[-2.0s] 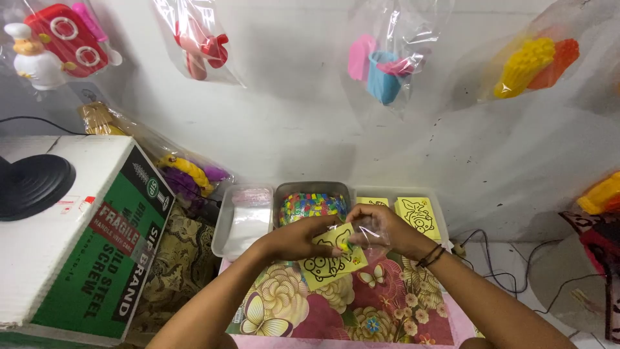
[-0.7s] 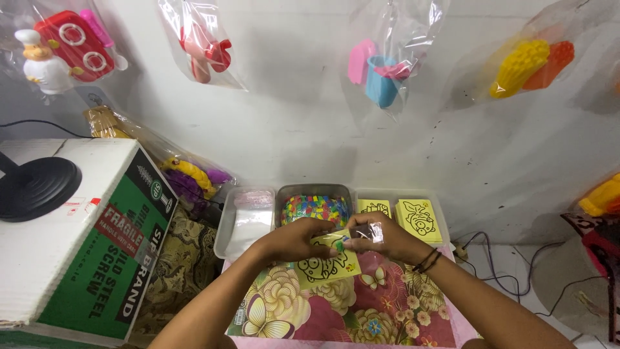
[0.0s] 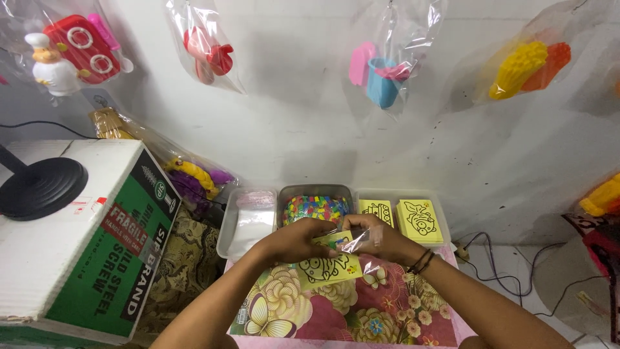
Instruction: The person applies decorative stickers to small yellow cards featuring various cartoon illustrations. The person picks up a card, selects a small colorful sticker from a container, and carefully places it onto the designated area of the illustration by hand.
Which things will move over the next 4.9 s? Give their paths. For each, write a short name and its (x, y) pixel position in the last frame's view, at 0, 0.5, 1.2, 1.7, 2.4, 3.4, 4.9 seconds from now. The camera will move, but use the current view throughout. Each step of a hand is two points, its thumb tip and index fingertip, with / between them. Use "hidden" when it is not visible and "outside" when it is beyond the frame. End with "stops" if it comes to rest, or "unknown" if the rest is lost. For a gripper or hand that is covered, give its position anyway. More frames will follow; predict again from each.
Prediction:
bagged yellow fish card with colorful pieces: (328, 262) (330, 261) (332, 264) (335, 268) (331, 237) (358, 235) (341, 236)
left hand: (333, 255)/(345, 234) (332, 258)/(341, 235) (339, 260)/(345, 242) (344, 264)/(350, 243) (334, 234)/(334, 219) (332, 214)/(331, 208) (318, 209)/(321, 206)
right hand: (337, 247)/(346, 240) (337, 248)/(343, 242) (334, 249)/(347, 243) (334, 250)/(354, 244) (374, 212)/(363, 206) (377, 210)/(390, 198) (360, 212)/(357, 212)

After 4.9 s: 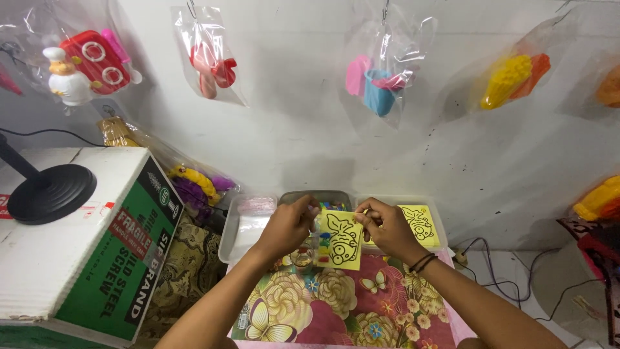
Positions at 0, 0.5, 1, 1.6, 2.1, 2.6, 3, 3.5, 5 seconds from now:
bagged yellow fish card with colorful pieces: (340, 239) (344, 238) (373, 240) (369, 237) (351, 232) (327, 239) (320, 240) (349, 241) outside
left hand: (318, 213)/(320, 210) (327, 227)/(321, 233) (350, 244)/(345, 245) (355, 237)/(354, 212) (342, 235)/(337, 216) (317, 240)/(318, 219) (298, 245)/(296, 243) (292, 262)/(290, 264) (307, 266)/(311, 264)
right hand: (358, 216)/(355, 216) (366, 216)/(364, 213) (393, 226)/(395, 233) (396, 226)/(391, 226) (373, 228)/(373, 218) (348, 224)/(348, 191) (343, 221)/(338, 206) (366, 217)/(358, 212) outside

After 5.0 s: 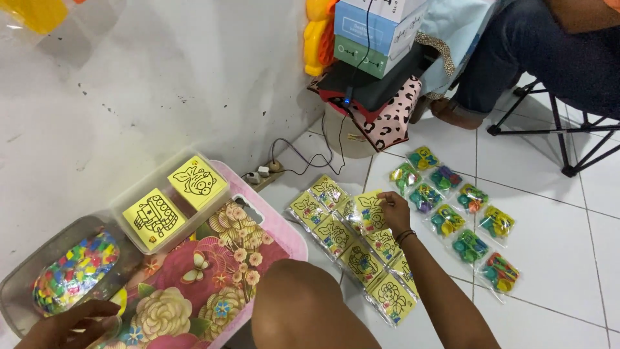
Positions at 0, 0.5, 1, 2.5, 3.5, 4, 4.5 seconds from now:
bagged yellow fish card with colorful pieces: (369, 211) (352, 210) (354, 211) hidden hidden hidden hidden
right hand: (383, 202)/(377, 197) (362, 202)/(354, 198) (352, 202)/(350, 202) outside/(145, 334) (169, 310)/(177, 296) (187, 296)/(195, 283) (198, 290)/(203, 268)

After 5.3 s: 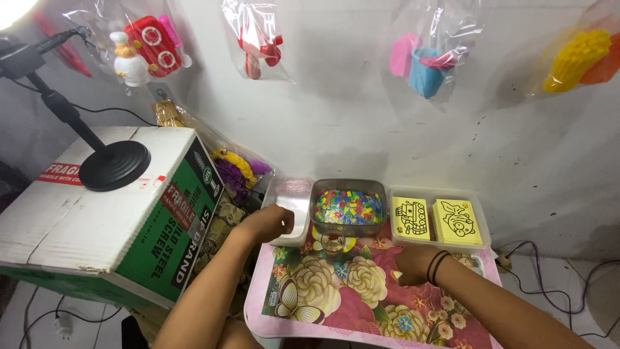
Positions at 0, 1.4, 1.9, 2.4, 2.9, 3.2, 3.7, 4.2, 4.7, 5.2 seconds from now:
clear plastic bag: hidden (374, 208) (399, 209) (409, 211) (408, 213) (409, 217) (393, 213) (373, 223) (368, 222) (379, 217)
left hand: (278, 227)/(288, 234) (387, 265)/(383, 268) (412, 267)/(395, 267) (398, 221)/(395, 205) (399, 220)/(393, 214) (403, 228)/(399, 224) (379, 231)/(382, 224) (367, 216)/(368, 216) (357, 217)/(357, 212) (359, 212)/(362, 208)
right hand: (404, 279)/(414, 279) (412, 238)/(391, 212) (415, 211)/(422, 196) (422, 208)/(435, 184) (429, 203)/(436, 192) (435, 213)/(423, 219) (424, 204)/(401, 216) (394, 217)/(369, 224) (399, 203)/(372, 200) (402, 222)/(379, 212)

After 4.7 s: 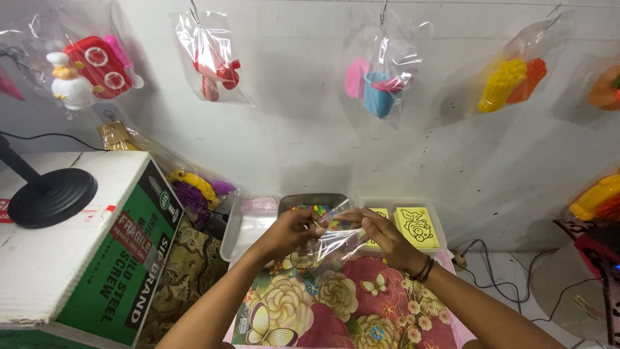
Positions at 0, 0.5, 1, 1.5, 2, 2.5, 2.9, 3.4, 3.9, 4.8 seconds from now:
clear plastic bag: (335, 238) (345, 233) (348, 249) (335, 230) (340, 240) (336, 248) (323, 244) (319, 249) (320, 252) (338, 248)
yellow fish card: (417, 226) (417, 226) (417, 226) (417, 226) (417, 226) (421, 224) (416, 221) (398, 216) (378, 230) (394, 248)
left hand: (324, 234)/(324, 228) (326, 228)/(328, 224) (334, 233)/(338, 229) (330, 223)/(329, 229) (329, 235)/(328, 240) (322, 239)/(320, 244) (304, 240)/(310, 243) (306, 240)/(307, 245) (304, 239)/(308, 240) (321, 241)/(323, 243)
right hand: (363, 218)/(338, 216) (367, 237)/(345, 227) (364, 243)/(343, 232) (399, 213)/(392, 212) (398, 243)/(395, 241) (400, 242)/(400, 225) (400, 239)/(406, 220) (415, 226)/(408, 214) (399, 239)/(375, 225) (400, 246)/(382, 218)

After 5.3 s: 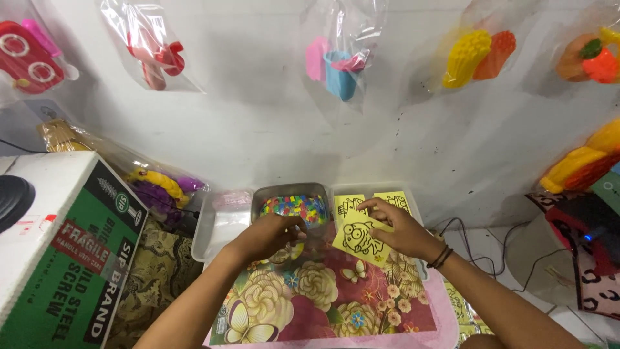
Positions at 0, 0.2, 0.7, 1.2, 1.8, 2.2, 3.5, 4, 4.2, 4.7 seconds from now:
clear plastic bag: (316, 238) (314, 236) (310, 228) (303, 233) (320, 247) (330, 232) (291, 216) (287, 232) (293, 234) (315, 224)
yellow fish card: (363, 238) (360, 233) (348, 223) (332, 228) (326, 245) (340, 229) (277, 217) (268, 238) (275, 239) (307, 227)
left hand: (295, 234)/(303, 234) (296, 231)/(303, 231) (292, 226)/(296, 226) (287, 230)/(289, 228) (302, 233)/(308, 233) (311, 222)/(314, 222) (278, 207)/(277, 211) (284, 213)/(286, 215) (291, 212)/(293, 213) (306, 226)/(312, 206)
right hand: (375, 232)/(357, 206) (369, 227)/(356, 206) (355, 217)/(340, 205) (342, 222)/(327, 208) (347, 230)/(326, 204) (369, 204)/(361, 179) (317, 201)/(309, 195) (307, 223)/(304, 213) (314, 223)/(310, 214) (334, 217)/(336, 211)

